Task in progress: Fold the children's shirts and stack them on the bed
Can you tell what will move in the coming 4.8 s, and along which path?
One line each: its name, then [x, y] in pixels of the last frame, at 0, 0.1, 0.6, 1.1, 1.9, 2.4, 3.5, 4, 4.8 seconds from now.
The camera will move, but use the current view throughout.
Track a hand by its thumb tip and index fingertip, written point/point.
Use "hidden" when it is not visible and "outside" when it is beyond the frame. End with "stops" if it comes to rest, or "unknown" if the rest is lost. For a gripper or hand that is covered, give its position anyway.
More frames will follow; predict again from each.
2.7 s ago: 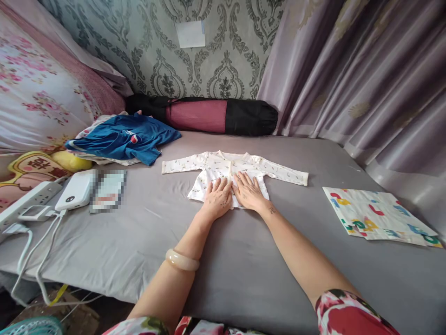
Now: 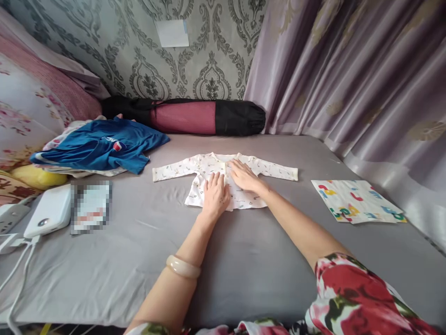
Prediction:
left hand: [225, 187]/[224, 176] [230, 191]/[230, 180] [234, 194]/[230, 184] [246, 174]/[248, 168] [258, 168]/[255, 161] [258, 168]/[255, 160] [260, 176]/[256, 158] [256, 172]/[257, 157] [220, 174]/[217, 156]
right hand: [230, 170]/[229, 161] [234, 181]/[232, 172] [235, 187]/[232, 177] [256, 173]/[260, 165] [283, 172]/[283, 168] [293, 174]/[296, 173] [273, 142]/[271, 141] [264, 148]/[264, 147] [219, 161]/[218, 160]

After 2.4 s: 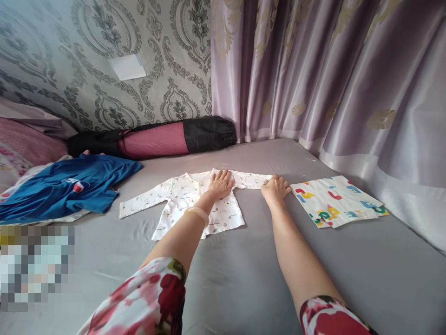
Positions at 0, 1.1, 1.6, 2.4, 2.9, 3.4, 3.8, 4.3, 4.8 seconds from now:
left hand: [234, 181]/[231, 173] [235, 190]/[231, 170] [231, 186]/[232, 170] [195, 195]/[189, 176] [195, 193]/[194, 179] [195, 193]/[197, 182] stops
right hand: [268, 181]/[273, 179] [239, 154]/[236, 154] [234, 161]/[233, 159] [191, 181]/[192, 180] [199, 179]/[199, 173] [201, 184]/[201, 177] [209, 181]/[217, 172] [214, 178]/[224, 170] [214, 176]/[222, 168]

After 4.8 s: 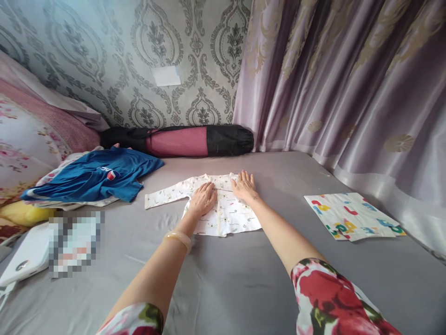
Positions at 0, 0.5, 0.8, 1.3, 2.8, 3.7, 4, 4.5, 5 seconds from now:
left hand: [215, 192]/[215, 185] [215, 193]/[216, 187] [214, 193]/[216, 190] [212, 193]/[214, 192] [154, 194]/[143, 193] [159, 195]/[154, 195] [158, 195]/[151, 194] [156, 174]/[152, 176] [190, 167]/[189, 169]
right hand: [233, 180]/[240, 174] [232, 181]/[238, 175] [225, 182]/[230, 175] [222, 180]/[226, 173] [208, 187]/[210, 179] [209, 186]/[209, 182] [194, 186]/[193, 186] [186, 199]/[191, 179] unknown

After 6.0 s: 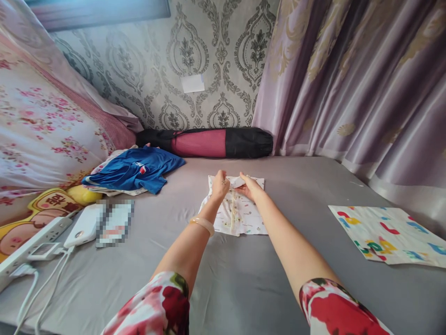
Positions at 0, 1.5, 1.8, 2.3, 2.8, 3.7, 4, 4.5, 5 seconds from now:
left hand: [223, 177]/[227, 175] [230, 187]/[229, 180] [229, 186]/[227, 178] [228, 186]/[223, 179] [227, 185]/[220, 178] [228, 186]/[221, 178] [228, 185]/[220, 178] [223, 182]/[215, 179] [209, 196]/[205, 199]
right hand: [240, 173]/[237, 178] [232, 189]/[230, 181] [233, 189]/[230, 180] [234, 187]/[236, 180] [240, 185]/[245, 179] [237, 186]/[241, 178] [237, 186]/[241, 179] [242, 183]/[249, 179] [261, 198]/[263, 200]

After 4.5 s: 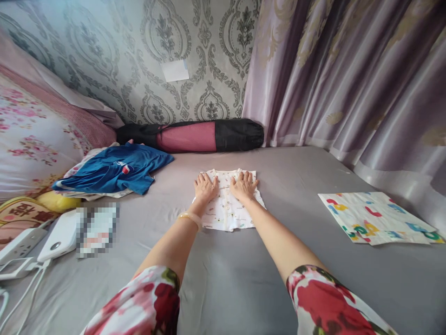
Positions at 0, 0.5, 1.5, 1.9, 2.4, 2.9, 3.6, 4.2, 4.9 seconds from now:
white patterned baby shirt: [228, 199] [228, 197] [227, 201] [228, 200] [227, 189] [228, 181] stops
left hand: [215, 177]/[206, 174] [201, 193]/[197, 196] [200, 222]/[199, 202] [192, 221]/[200, 214] [200, 192]/[202, 192] [201, 176]/[204, 174] [201, 173]/[202, 176] [213, 178]/[213, 176] [223, 184]/[222, 176]
right hand: [234, 177]/[241, 172] [253, 191]/[256, 193] [258, 209]/[254, 206] [266, 220]/[257, 213] [256, 192]/[252, 187] [254, 175]/[250, 170] [257, 173]/[255, 174] [239, 176]/[237, 173] [226, 184]/[223, 175]

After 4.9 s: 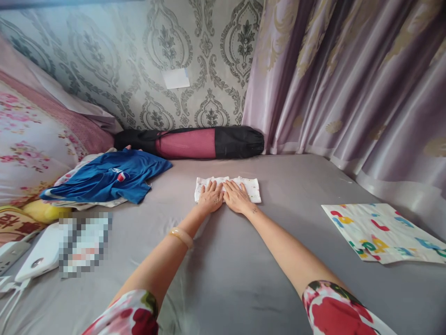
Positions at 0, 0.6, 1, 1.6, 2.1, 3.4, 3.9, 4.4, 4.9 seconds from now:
left hand: [223, 193]/[222, 184] [213, 191]/[209, 183] [211, 190]/[205, 182] [214, 189]/[210, 181] [218, 187]/[214, 181] [226, 190]/[226, 184] [209, 193]/[208, 187] [201, 190]/[203, 187] [196, 190]/[200, 185]
right hand: [226, 193]/[223, 183] [235, 188]/[236, 180] [246, 189]/[249, 180] [239, 188]/[243, 180] [237, 186]/[239, 179] [230, 188]/[229, 181] [220, 189]/[222, 180] [212, 188]/[212, 180] [208, 188]/[210, 180]

